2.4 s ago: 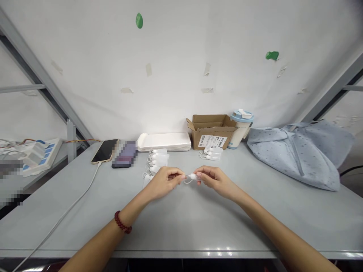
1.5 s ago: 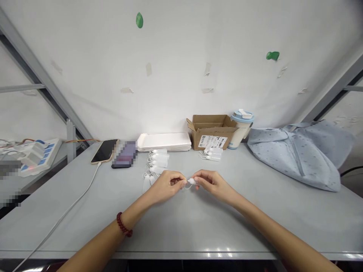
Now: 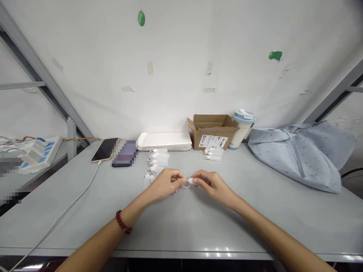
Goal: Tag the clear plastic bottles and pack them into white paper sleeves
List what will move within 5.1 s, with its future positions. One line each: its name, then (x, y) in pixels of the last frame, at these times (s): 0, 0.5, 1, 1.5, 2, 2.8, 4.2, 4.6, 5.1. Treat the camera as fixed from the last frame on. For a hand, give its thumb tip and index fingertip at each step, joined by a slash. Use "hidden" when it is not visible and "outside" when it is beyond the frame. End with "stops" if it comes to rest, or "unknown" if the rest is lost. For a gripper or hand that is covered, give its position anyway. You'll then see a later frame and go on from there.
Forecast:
small clear bottle with white cap: (195, 181) (169, 172) (169, 180) stops
small clear bottle with white cap: (214, 158) (214, 158) (213, 157) (214, 159) (203, 167) (194, 175) (194, 180) stops
left hand: (186, 180)/(185, 186) (159, 165)/(151, 173) (150, 169)/(142, 176) (156, 160)/(151, 167) (178, 173)/(179, 176) (181, 171)/(180, 178) (185, 179)/(182, 187) stops
right hand: (193, 179)/(190, 183) (203, 167)/(200, 168) (212, 164)/(208, 158) (215, 164)/(213, 159) (203, 169)/(204, 170) (194, 180)/(193, 176) (196, 184)/(191, 181) stops

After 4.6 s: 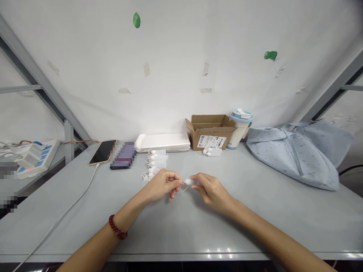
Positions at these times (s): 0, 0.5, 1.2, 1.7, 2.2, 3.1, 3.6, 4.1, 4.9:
small clear bottle with white cap: (193, 182) (192, 183) (192, 179) (192, 179) (160, 168) (160, 172) (160, 172) (160, 172) hidden
small clear bottle with white cap: (213, 154) (213, 154) (213, 154) (213, 154) (213, 154) (215, 153) (213, 153) (212, 154) (203, 161)
left hand: (185, 182)/(181, 189) (186, 183)/(181, 191) (183, 178)/(179, 185) (182, 176)/(178, 184) (153, 157)/(146, 166) (147, 155)/(146, 163) (150, 155)/(149, 162) (154, 156)/(152, 161) (180, 172)/(181, 171)
right hand: (194, 185)/(190, 183) (194, 186)/(189, 183) (193, 184)/(188, 179) (191, 184)/(188, 179) (213, 159)/(211, 153) (216, 156)/(212, 148) (211, 152)/(206, 147) (208, 154)/(203, 151) (203, 161)/(198, 156)

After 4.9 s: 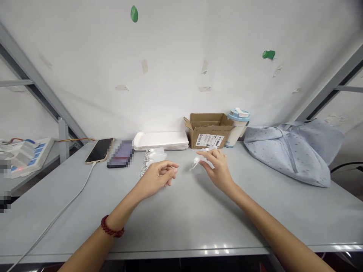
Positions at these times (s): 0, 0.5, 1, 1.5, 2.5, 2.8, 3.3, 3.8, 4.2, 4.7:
small clear bottle with white cap: (202, 159) (192, 169) (192, 172) (190, 173) (191, 173) (191, 174) (190, 177) (188, 174) (159, 154) (159, 157)
left hand: (178, 170)/(179, 170) (180, 172)/(181, 175) (179, 167)/(177, 176) (179, 168)/(176, 177) (179, 169)/(175, 178) (180, 169)/(175, 178) (184, 173)/(180, 181) (179, 170)/(176, 177) (151, 151)/(148, 158) (147, 155)/(145, 162)
right hand: (201, 159)/(197, 154) (194, 171)/(189, 166) (192, 176)/(188, 173) (191, 177)/(186, 174) (192, 177)/(186, 175) (191, 178)/(186, 176) (190, 180)/(186, 178) (189, 179)/(185, 176) (209, 159)/(207, 154) (217, 160)/(214, 154)

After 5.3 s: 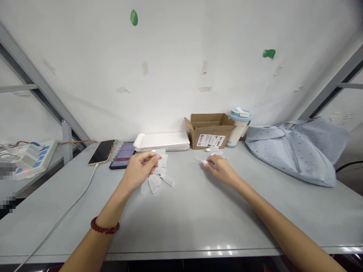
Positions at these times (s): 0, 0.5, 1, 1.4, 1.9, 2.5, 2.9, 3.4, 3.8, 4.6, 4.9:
small clear bottle with white cap: (210, 164) (198, 180) (196, 183) (196, 182) (195, 182) (195, 185) (195, 185) (182, 188) (162, 176) (163, 183) (163, 183)
small clear bottle with white cap: (218, 153) (218, 153) (218, 153) (218, 153) (218, 153) (218, 153) (218, 153) (218, 153) (218, 153) (217, 158) (202, 162)
left hand: (161, 156)/(160, 161) (180, 168)/(180, 174) (181, 171)/(180, 179) (185, 176)/(183, 184) (185, 178)/(184, 186) (187, 183)/(185, 190) (187, 185)/(185, 192) (175, 181)/(172, 190) (152, 170)/(147, 178) (142, 155)/(136, 166) (170, 163)/(167, 170)
right hand: (206, 164)/(207, 165) (194, 175)/(194, 183) (193, 178)/(194, 188) (192, 177)/(191, 187) (192, 179)/(192, 189) (190, 183)/(191, 191) (189, 184)/(190, 191) (197, 172)/(199, 179) (219, 159)/(214, 152) (221, 161)/(219, 159) (205, 162)/(203, 163)

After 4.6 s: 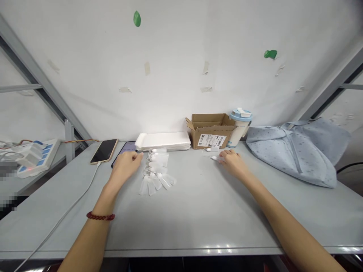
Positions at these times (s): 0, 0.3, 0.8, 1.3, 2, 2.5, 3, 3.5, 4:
small clear bottle with white cap: (218, 158) (204, 162) (193, 169) (191, 173) stops
left hand: (144, 154)/(137, 165) (171, 162)/(168, 170) (177, 167)/(178, 170) (179, 172)/(180, 176) (181, 172)/(180, 177) (180, 173)/(181, 179) (181, 175)/(180, 181) (182, 177)/(182, 183) (187, 184)/(185, 182)
right hand: (222, 161)/(220, 159) (205, 162)/(204, 163) (198, 168)/(193, 171) (196, 171)/(191, 174) (196, 172)/(191, 175) (196, 172)/(191, 176) (195, 174)/(191, 177) (195, 176)/(189, 179) (197, 173)/(191, 174)

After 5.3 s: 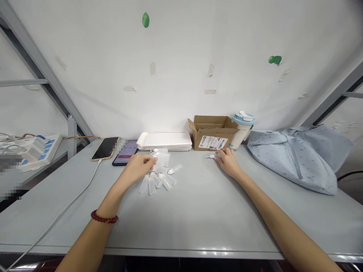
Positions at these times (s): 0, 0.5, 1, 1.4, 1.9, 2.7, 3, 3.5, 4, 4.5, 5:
small clear bottle with white cap: (216, 156) (200, 168) (196, 174) (195, 175) (195, 176) (194, 180) (194, 180) (174, 169) (165, 174) stops
left hand: (158, 160)/(153, 169) (178, 168)/(180, 168) (181, 169)/(179, 180) (183, 171)/(182, 180) (182, 172)/(181, 181) (186, 178)/(183, 187) (187, 179)/(182, 190) (163, 165)/(160, 174) (149, 157)/(146, 166) (139, 150)/(142, 142) (140, 150)/(142, 144)
right hand: (216, 157)/(215, 154) (200, 168)/(198, 175) (197, 173)/(193, 180) (196, 174)/(192, 181) (195, 175)/(191, 180) (194, 178)/(194, 187) (194, 179)/(192, 188) (197, 172)/(194, 173) stops

